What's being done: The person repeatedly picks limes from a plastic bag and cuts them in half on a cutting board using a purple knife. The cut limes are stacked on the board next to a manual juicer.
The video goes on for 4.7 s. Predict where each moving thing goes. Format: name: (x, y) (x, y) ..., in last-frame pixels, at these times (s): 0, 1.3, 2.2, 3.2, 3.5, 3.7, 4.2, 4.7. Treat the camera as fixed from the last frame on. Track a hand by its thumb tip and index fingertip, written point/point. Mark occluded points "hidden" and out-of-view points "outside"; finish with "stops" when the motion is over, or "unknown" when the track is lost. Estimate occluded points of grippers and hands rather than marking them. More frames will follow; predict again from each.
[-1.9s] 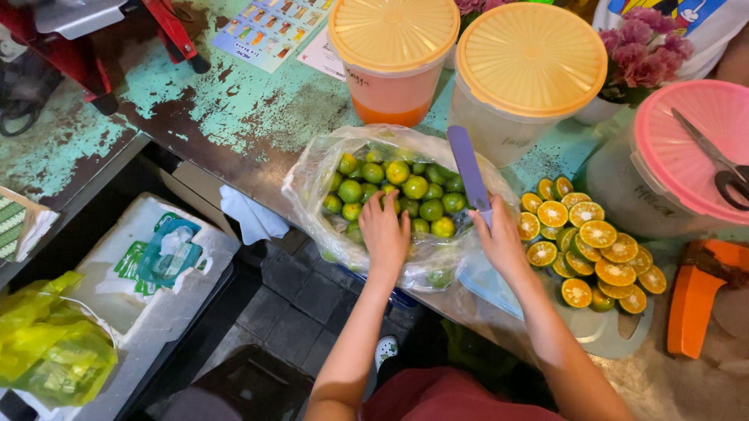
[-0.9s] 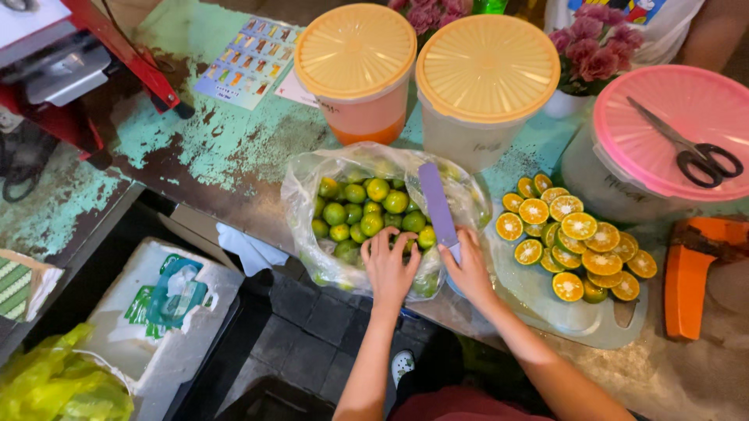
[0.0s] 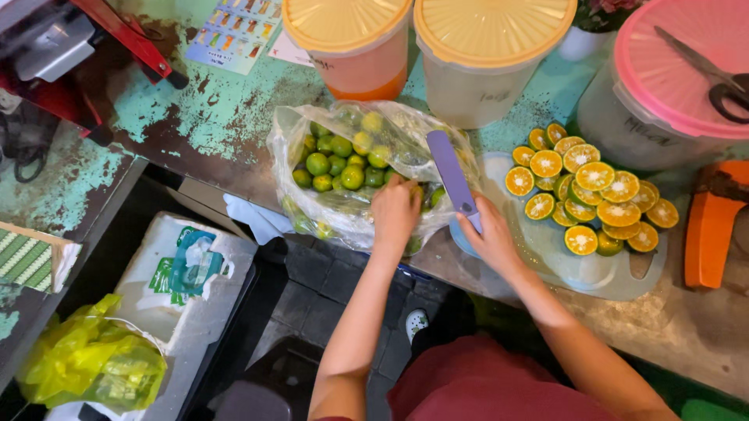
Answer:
purple knife: (453, 180) (547, 250) (521, 217) (508, 213) (513, 232) (508, 211) (519, 264) (519, 219)
yellow-green lime: hidden (522, 228) (509, 227) (515, 220) (515, 224) (516, 232) (494, 215) hidden
left hand: (418, 192)/(416, 186) (522, 242)/(521, 217) (518, 233)/(513, 219) (512, 233)/(510, 222) (515, 239)/(512, 228) (517, 244)/(515, 231) (470, 235)/(481, 237) (403, 209)/(413, 202)
right hand: (460, 217)/(468, 197) (558, 286)/(564, 297) (532, 257)/(539, 252) (516, 254)/(525, 253) (521, 271)/(532, 271) (521, 257)/(531, 257) (543, 305)/(553, 305) (535, 249)/(545, 249)

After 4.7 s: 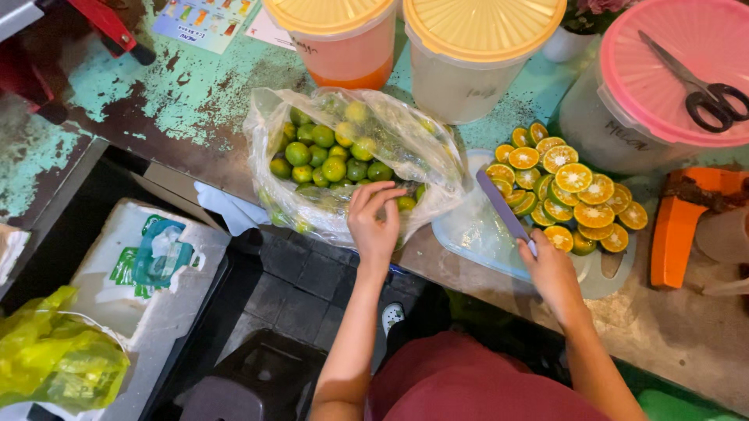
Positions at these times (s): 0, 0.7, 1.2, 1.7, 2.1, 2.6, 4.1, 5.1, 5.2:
purple knife: (504, 212) (499, 225) (513, 238) (512, 232) (503, 228) (487, 202) (551, 245) (561, 248) (552, 245)
green lime: (405, 203) (409, 190) (491, 227) (489, 220) (488, 221) (489, 223) (507, 219) (522, 176) (518, 175)
left hand: (388, 200)/(399, 193) (418, 199)/(410, 174) (487, 238)/(509, 214) (490, 232)/(486, 210) (490, 232)/(486, 214) (489, 232)/(486, 216) (520, 233)/(500, 196) (519, 184)/(517, 162) (441, 173)/(444, 167)
right hand: (519, 242)/(529, 242) (512, 260)/(517, 262) (523, 272)/(530, 279) (526, 273)/(530, 279) (515, 270)/(521, 271) (501, 241)/(506, 237) (552, 287)/(545, 298) (554, 287)/(546, 295) (537, 285)/(536, 288)

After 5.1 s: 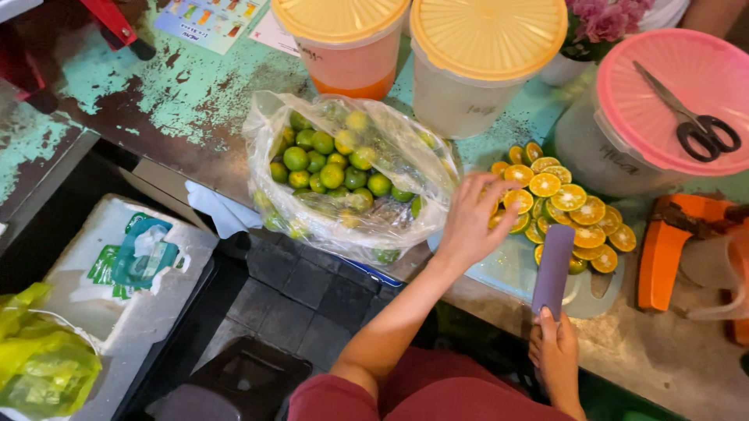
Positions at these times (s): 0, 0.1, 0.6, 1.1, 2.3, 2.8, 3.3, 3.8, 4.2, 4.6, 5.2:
purple knife: (552, 274) (544, 270) (498, 246) (511, 260) (530, 273) (522, 258) (504, 254) (487, 219) (484, 219) (480, 223) (506, 288)
green-orange lime: hidden hidden hidden hidden (463, 233) (500, 240) (490, 240) (488, 241) (489, 240) (496, 241) (488, 239)
left hand: (513, 209)/(512, 188) (438, 194)/(441, 188) (352, 182)/(342, 163) (366, 170)/(344, 135) (450, 237)/(457, 220) (503, 253)/(492, 236) (494, 249)/(486, 238) (491, 250)/(483, 238) (489, 250)/(482, 238) (491, 253)/(485, 240) (468, 241)/(472, 218)
right hand: (544, 312)/(536, 320) (528, 309)/(527, 312) (477, 285)/(481, 279) (487, 295)/(492, 292) (525, 314)/(527, 306) (534, 300)/(537, 307) (519, 298)/(523, 297) (497, 263)/(501, 264) (493, 262)/(496, 262) (493, 269)/(497, 270) (524, 329)/(525, 335)

